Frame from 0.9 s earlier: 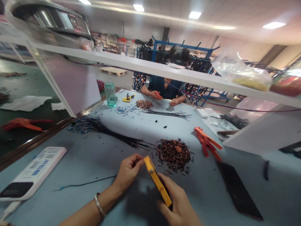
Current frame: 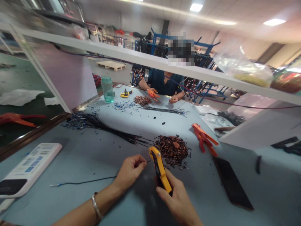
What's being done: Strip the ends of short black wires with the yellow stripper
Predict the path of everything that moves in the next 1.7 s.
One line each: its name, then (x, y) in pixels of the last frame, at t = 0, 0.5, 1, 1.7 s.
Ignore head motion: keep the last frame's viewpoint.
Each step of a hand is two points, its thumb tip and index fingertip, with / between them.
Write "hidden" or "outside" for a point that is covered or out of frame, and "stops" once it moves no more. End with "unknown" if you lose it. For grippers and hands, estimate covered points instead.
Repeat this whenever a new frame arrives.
yellow and black wire stripper: (160, 171) (153, 173) (154, 173) (156, 172)
single short black wire: (99, 180) (102, 180) (103, 180) (106, 178)
left hand: (148, 162)/(147, 167) (153, 168)/(152, 170) (156, 167)/(155, 173) (158, 170)/(159, 172)
right hand: (158, 188)/(154, 171) (160, 191)/(156, 164) (161, 192)/(156, 167) (165, 188)/(159, 169)

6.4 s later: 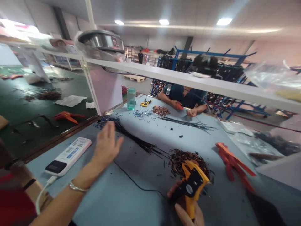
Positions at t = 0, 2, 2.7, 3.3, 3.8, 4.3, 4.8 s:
left hand: (120, 137)/(112, 122) (137, 144)/(141, 143) (145, 142)/(145, 145) (149, 145)/(151, 145) (164, 154)/(166, 153) (166, 155)/(168, 155) (147, 158)/(149, 158)

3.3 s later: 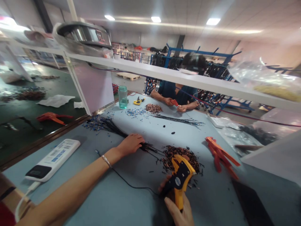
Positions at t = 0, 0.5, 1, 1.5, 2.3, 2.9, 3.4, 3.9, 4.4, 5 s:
yellow and black wire stripper: (179, 182) (179, 181) (180, 182) (181, 182) (180, 184) (177, 186) (170, 183) (167, 186) (167, 188) (169, 189)
single short black wire: (128, 185) (128, 185) (128, 185) (128, 185) (121, 180) (121, 174) (117, 168) (116, 165) (116, 161) (118, 159)
left hand: (142, 144)/(144, 144) (157, 152)/(159, 151) (159, 153)/(161, 153) (140, 157)/(141, 156) (152, 198)/(155, 189) (155, 163)/(155, 168) (152, 162)/(155, 163) (152, 162)/(154, 166) stops
right hand: (169, 196)/(166, 182) (168, 195)/(167, 179) (167, 195)/(166, 183) (168, 195)/(166, 184) (167, 197)/(167, 183) (166, 199)/(164, 187) (167, 200)/(161, 183) (167, 209)/(157, 187) (165, 211)/(156, 189) (166, 212)/(157, 193)

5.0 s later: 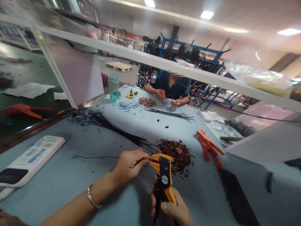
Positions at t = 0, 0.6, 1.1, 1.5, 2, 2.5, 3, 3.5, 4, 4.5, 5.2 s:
yellow and black wire stripper: (164, 183) (164, 183) (164, 183) (165, 183) (166, 181) (166, 179) (169, 177) (154, 186) (149, 192) (155, 197) (155, 197)
single short black wire: (110, 158) (112, 157) (115, 157) (116, 159) (117, 159) (116, 158) (115, 158) (111, 156) (117, 157) (127, 162) (128, 164)
left hand: (148, 158)/(151, 161) (147, 159)/(149, 163) (148, 159)/(149, 164) (148, 159)/(151, 162) (148, 159)/(150, 162) (148, 159)/(149, 163) (145, 155)/(146, 159) (141, 151)/(143, 154) (147, 163)/(150, 166) (156, 177)/(156, 180) (156, 179)/(156, 184)
right hand: (163, 206)/(153, 187) (162, 205)/(152, 188) (160, 202)/(154, 193) (160, 199)/(155, 192) (160, 190)/(158, 194) (162, 190)/(158, 192) (167, 190)/(159, 180) (154, 202)/(157, 176) (146, 201)/(152, 178) (169, 179)/(165, 178) (171, 178)/(167, 181)

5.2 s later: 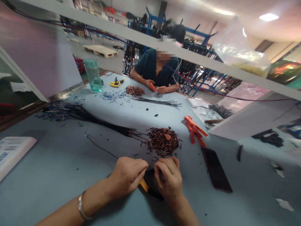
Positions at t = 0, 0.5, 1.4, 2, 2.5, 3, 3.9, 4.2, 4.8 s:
yellow and black wire stripper: (147, 184) (147, 184) (147, 184) (147, 184) (137, 181) (138, 180) (153, 167) stops
single short black wire: (116, 158) (115, 157) (117, 159) (106, 154) (100, 150) (100, 149) (103, 152) (104, 153) (109, 158)
left hand: (145, 167)/(146, 172) (145, 164)/(146, 167) (145, 171)/(143, 178) (135, 155)/(137, 159) (130, 145)/(131, 149) (129, 143)/(130, 146) (133, 148)/(134, 153) (134, 151)/(135, 154) (140, 160)/(140, 165)
right hand: (160, 164)/(155, 167) (162, 164)/(156, 158) (156, 172)/(151, 173) (169, 161)/(167, 158) (146, 190)/(141, 170) (147, 189)/(141, 167) (156, 187)/(148, 170) (155, 185)/(146, 167) (151, 182)/(145, 173)

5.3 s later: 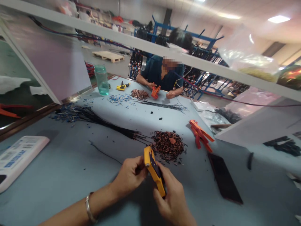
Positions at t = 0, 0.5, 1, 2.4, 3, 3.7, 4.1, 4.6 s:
yellow and black wire stripper: (155, 171) (155, 170) (158, 165) (175, 164) (156, 173) (166, 166) (165, 166) (162, 168)
single short black wire: (118, 161) (119, 162) (119, 162) (118, 149) (104, 151) (111, 151) (120, 153) (106, 152)
left hand: (152, 167)/(152, 171) (153, 167)/(154, 170) (157, 163)/(159, 166) (143, 157)/(145, 160) (131, 144)/(133, 146) (141, 151)/(144, 152) (146, 159)/(149, 163) (137, 149)/(140, 151)
right hand: (158, 188)/(155, 163) (159, 186)/(155, 163) (162, 180)/(157, 165) (167, 169)/(165, 163) (157, 186)/(148, 175) (164, 170)/(160, 166) (163, 172)/(159, 168) (160, 174)/(155, 169)

